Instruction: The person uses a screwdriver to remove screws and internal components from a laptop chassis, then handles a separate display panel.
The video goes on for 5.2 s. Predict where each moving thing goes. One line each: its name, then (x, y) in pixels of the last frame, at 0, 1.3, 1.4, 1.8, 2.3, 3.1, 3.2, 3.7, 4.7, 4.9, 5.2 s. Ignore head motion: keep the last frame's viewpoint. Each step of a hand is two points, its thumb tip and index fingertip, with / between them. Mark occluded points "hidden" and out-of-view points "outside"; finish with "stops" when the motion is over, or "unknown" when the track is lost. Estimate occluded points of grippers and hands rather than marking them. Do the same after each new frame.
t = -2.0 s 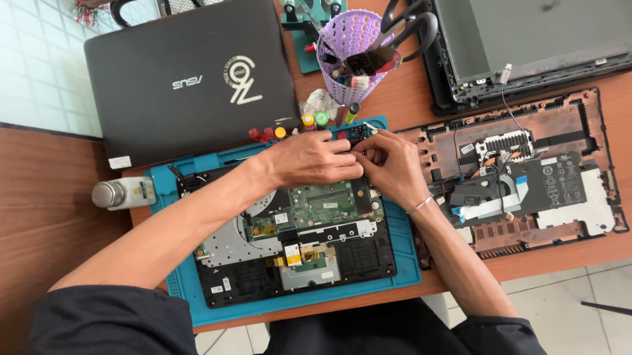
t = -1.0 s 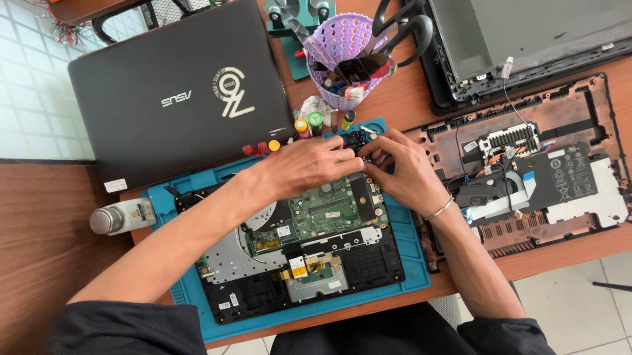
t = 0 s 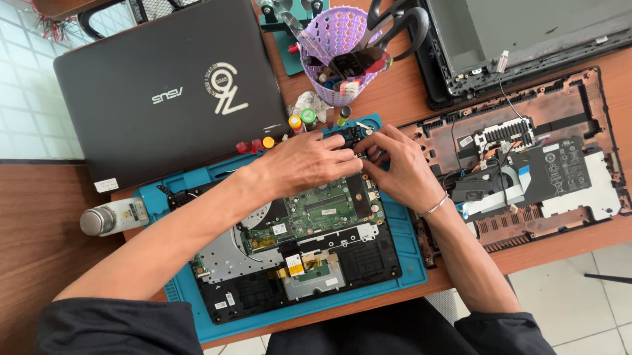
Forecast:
left hand: (337, 171)/(347, 167) (315, 187)/(323, 154) (314, 193)/(334, 156) (316, 192)/(340, 166) (311, 190)/(328, 166) (335, 182)/(325, 160) (342, 183)/(331, 159) (331, 166)/(337, 158) (343, 161)/(338, 156) (339, 160)/(338, 156) (342, 165)/(340, 155)

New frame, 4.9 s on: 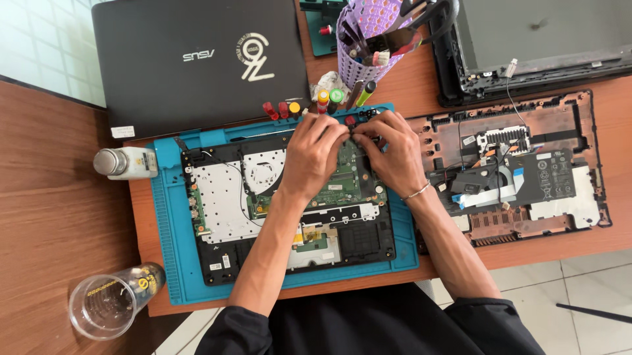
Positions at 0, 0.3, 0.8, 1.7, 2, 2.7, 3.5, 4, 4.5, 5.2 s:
black laptop chassis with green motherboard: (287, 199) (287, 199) (287, 199) (287, 199) (287, 199) (287, 205) (287, 201) (287, 204) (289, 212) (292, 227)
left hand: (345, 135)/(344, 130) (347, 140)/(346, 130) (347, 138)/(342, 134) (326, 156)/(315, 155) (254, 192)/(251, 191) (202, 221)/(191, 202) (212, 223)/(199, 206) (207, 230)/(193, 208) (196, 231)/(186, 212) (197, 246)/(187, 228)
right hand: (358, 135)/(357, 129) (358, 135)/(358, 129) (359, 136)/(359, 130) (358, 146)/(358, 138) (357, 157)/(354, 141) (364, 181)/(380, 142) (368, 184)/(384, 141) (371, 185)/(387, 141) (386, 182)/(394, 143) (392, 195)/(398, 159)

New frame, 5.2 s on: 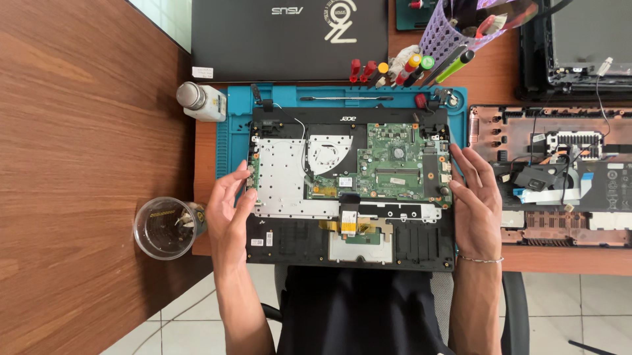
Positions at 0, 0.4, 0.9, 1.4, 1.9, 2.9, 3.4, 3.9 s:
black laptop chassis with green motherboard: (351, 193) (353, 203) (352, 208) (351, 203) (352, 203) (352, 206) (357, 222) (359, 219)
left hand: (254, 193)/(247, 174) (252, 205)/(244, 185) (252, 209)/(247, 191) (265, 200)/(257, 184) (303, 197)/(309, 188) (275, 187)/(265, 166) (257, 202)/(248, 187) (257, 204)/(248, 184)
right hand: (453, 184)/(466, 150) (456, 194)/(461, 159) (452, 196)/(460, 161) (446, 191)/(455, 157) (447, 189)/(454, 158) (450, 194)/(456, 163) (457, 202)/(459, 170) (468, 201)/(468, 169)

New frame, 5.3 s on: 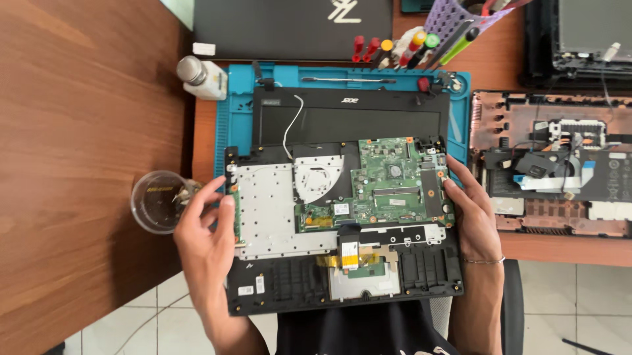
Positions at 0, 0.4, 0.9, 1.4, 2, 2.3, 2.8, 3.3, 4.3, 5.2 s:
black laptop chassis with green motherboard: (342, 221) (326, 232) (354, 201) (357, 192) (358, 184) (358, 178) (381, 179) (381, 183) (378, 173) (415, 169)
left hand: (231, 201)/(224, 181) (203, 213)/(193, 191) (246, 171)/(237, 150) (264, 168)/(262, 157) (273, 159)/(268, 150) (268, 156)/(264, 149) (275, 155)/(280, 144) (291, 152)/(295, 139) (297, 140)/(303, 131) (328, 137)/(331, 126)
right hand: (448, 183)/(444, 158) (449, 185)/(443, 154) (457, 183)/(463, 146) (460, 175)/(466, 147) (449, 169)/(462, 144) (449, 167)/(468, 139) (486, 179)/(506, 147) (518, 178)/(525, 156) outside (612, 145)/(617, 129)

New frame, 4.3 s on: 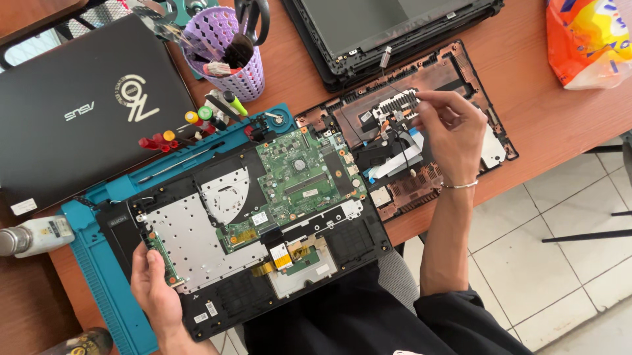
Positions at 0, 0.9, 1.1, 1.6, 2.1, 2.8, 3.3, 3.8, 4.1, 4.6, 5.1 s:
black laptop chassis with green motherboard: (259, 229) (283, 213) (293, 208) (359, 182) (392, 152) (394, 144) stops
left hand: (151, 253)/(157, 238) (174, 240)/(177, 223) (183, 234)/(188, 217) (256, 219)/(251, 198) (302, 185)/(296, 163) (305, 173)/(297, 154) (304, 168)/(295, 150) (304, 169)/(294, 150) (312, 181)/(296, 161) (316, 191)/(298, 167) (311, 190)/(294, 169)
right hand: (422, 103)/(420, 94) (407, 123)/(406, 107) (394, 150)/(388, 124) (448, 126)/(444, 104) (478, 100)/(474, 85) (481, 92)/(476, 76) (481, 91)/(478, 72) (479, 96)/(479, 74) (481, 94)/(478, 73) (483, 91)/(478, 67) (476, 94)/(478, 66)

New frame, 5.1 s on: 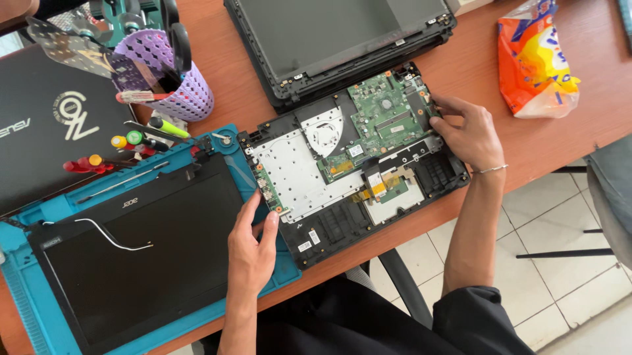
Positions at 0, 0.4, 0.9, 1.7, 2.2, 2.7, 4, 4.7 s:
black Acer display panel: (154, 263) (154, 263) (154, 263) (154, 263) (159, 266) (165, 267) (199, 258) (170, 287)
left hand: (274, 212)/(259, 190) (274, 208)/(261, 185) (228, 229)/(226, 211) (89, 311)/(80, 299) (69, 317)/(54, 302) (81, 302)/(61, 287) outside (81, 288)/(88, 285)
right hand: (434, 121)/(435, 95) (434, 123)/(434, 96) (404, 141)/(407, 120) (248, 245)/(242, 211) (240, 231)/(244, 192) (242, 224)/(247, 181) (295, 213)/(286, 196) (284, 221)/(273, 210)

